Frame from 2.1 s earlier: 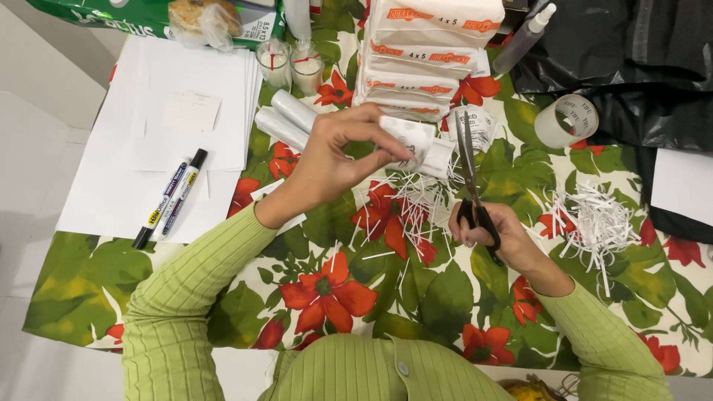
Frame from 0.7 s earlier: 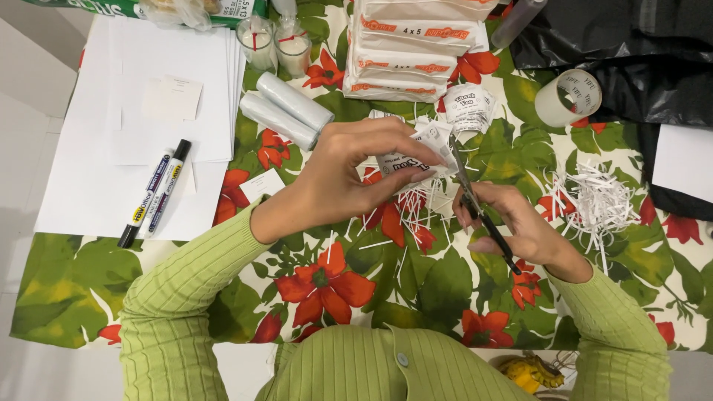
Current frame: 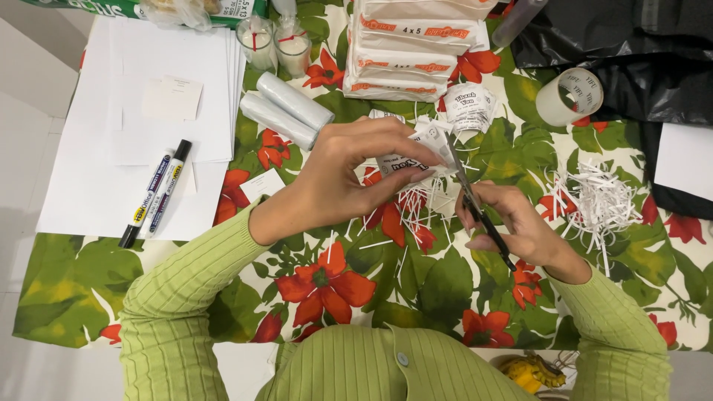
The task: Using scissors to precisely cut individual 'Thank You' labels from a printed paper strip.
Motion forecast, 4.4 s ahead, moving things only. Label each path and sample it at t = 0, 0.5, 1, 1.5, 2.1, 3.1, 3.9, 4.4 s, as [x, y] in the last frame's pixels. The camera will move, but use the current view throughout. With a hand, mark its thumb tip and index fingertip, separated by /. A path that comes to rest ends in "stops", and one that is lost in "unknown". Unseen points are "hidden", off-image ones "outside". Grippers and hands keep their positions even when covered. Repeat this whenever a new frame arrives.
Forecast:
black-handled scissors: [470, 197] [468, 193] [467, 193] [466, 192] [468, 199] [465, 192] [471, 156] [441, 167]
white Thank You label stack: [418, 154] [418, 154] [418, 155] [419, 157] [419, 164] [420, 168] [420, 210] [417, 211]
left hand: [425, 173]/[438, 165] [425, 171]/[437, 164] [426, 173]/[436, 165] [427, 175]/[437, 170] [432, 183]/[440, 176] [432, 184]/[442, 178] [433, 222]/[453, 225] [423, 228]/[449, 225]
right hand: [467, 243]/[470, 229] [463, 239]/[473, 232] [458, 238]/[469, 230] [458, 239]/[472, 232] [463, 245]/[476, 237] [455, 240]/[470, 234] [446, 201]/[449, 185] [430, 196]/[448, 190]

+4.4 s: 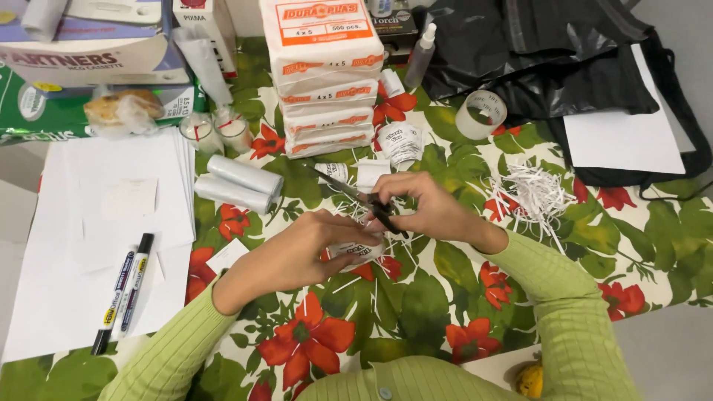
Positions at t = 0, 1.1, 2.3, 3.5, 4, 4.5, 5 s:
black-handled scissors: [369, 202] [387, 177] [388, 194] [387, 209] stops
white Thank You label stack: [356, 244] [352, 190] [313, 159] [315, 161] [311, 161] stops
left hand: [363, 258]/[385, 249] [341, 209]/[346, 195] [328, 178]/[318, 159] [321, 179]/[303, 139] stops
right hand: [366, 228]/[380, 219] [369, 214]/[380, 208] [378, 230]/[375, 225] [386, 253]/[383, 237] stops

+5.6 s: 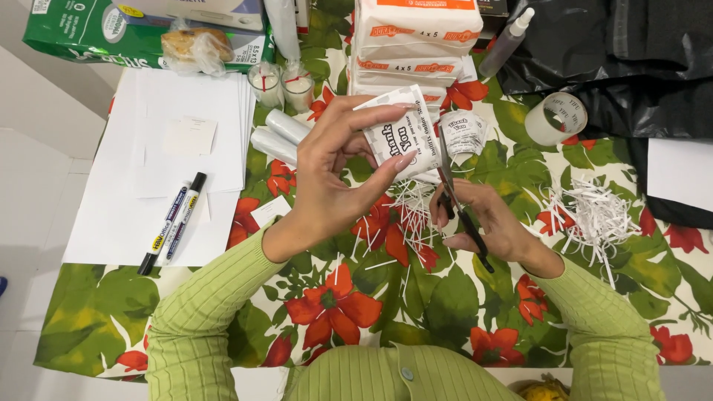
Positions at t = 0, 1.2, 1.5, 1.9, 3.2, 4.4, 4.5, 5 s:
black-handled scissors: [451, 196] [451, 192] [450, 189] [448, 187] [450, 187] [452, 183] [455, 183] [465, 206]
white Thank You label stack: [400, 133] [395, 130] [396, 133] [394, 133] [407, 140] [412, 146] [413, 146] [410, 151]
left hand: [409, 153]/[398, 111] [406, 151]/[395, 113] [405, 150]/[394, 116] [404, 151]/[393, 115] [414, 160]/[399, 119] [420, 166]/[408, 125] [419, 165]/[415, 127] [411, 172]/[417, 161]
right hand: [442, 242]/[442, 227] [439, 236]/[450, 226] [437, 232]/[452, 228] [435, 232]/[450, 228] [433, 228]/[450, 227] [432, 222]/[452, 224] [438, 223]/[454, 226] [474, 250]/[464, 246]

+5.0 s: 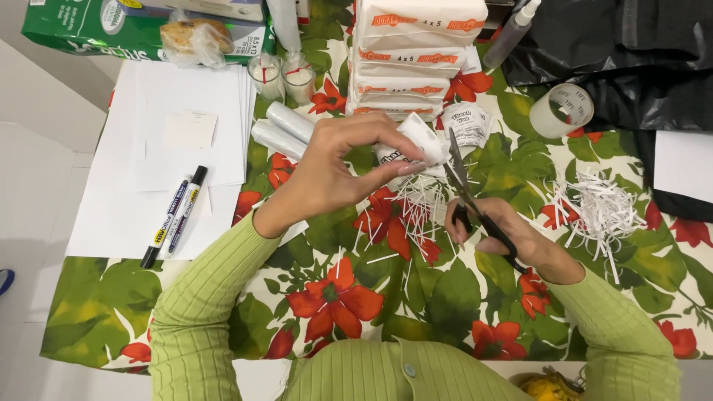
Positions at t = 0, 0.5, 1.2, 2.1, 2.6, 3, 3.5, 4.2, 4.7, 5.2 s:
white Thank You label stack: [412, 146] [408, 152] [410, 158] [410, 159] [409, 157] [408, 156] [408, 156] [407, 157] [412, 169] [413, 171]
left hand: [413, 168]/[419, 156] [410, 175]/[426, 165] [411, 182]/[425, 173] [408, 180]/[424, 171] [412, 180]/[425, 172] [411, 177]/[424, 169] [409, 179]/[426, 170] [409, 178]/[425, 170] [413, 185]/[430, 182] [419, 191]/[435, 184]
right hand: [477, 246]/[467, 243] [465, 250]/[467, 238] [463, 250]/[468, 240] [463, 249]/[469, 240] [458, 245]/[469, 241] stops

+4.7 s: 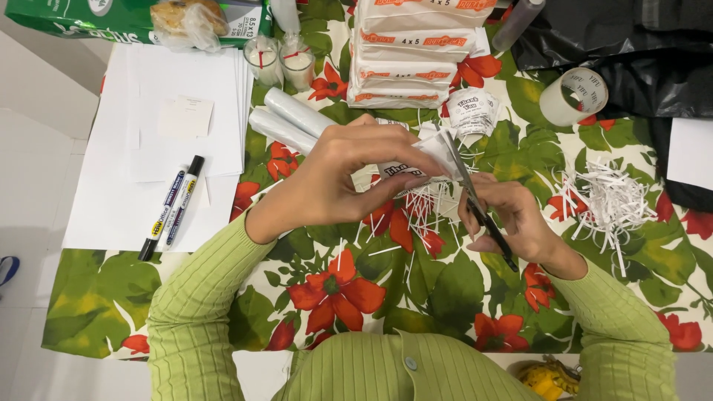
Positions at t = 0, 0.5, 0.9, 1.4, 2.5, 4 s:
black-handled scissors: [474, 200] [471, 197] [471, 199] [471, 197] [471, 197] [516, 235]
white Thank You label stack: [420, 163] [422, 165] [421, 165] [419, 163] [414, 159] [434, 121]
left hand: [421, 180]/[440, 177] [427, 186]/[446, 180] [426, 183]/[446, 178] [426, 184]/[443, 177] [424, 179]/[442, 167] [444, 136]/[460, 75]
right hand: [464, 247]/[478, 233] [462, 244]/[476, 233] [466, 248]/[476, 231] [463, 246]/[481, 231] [458, 239]/[483, 228] [511, 250]/[518, 239]

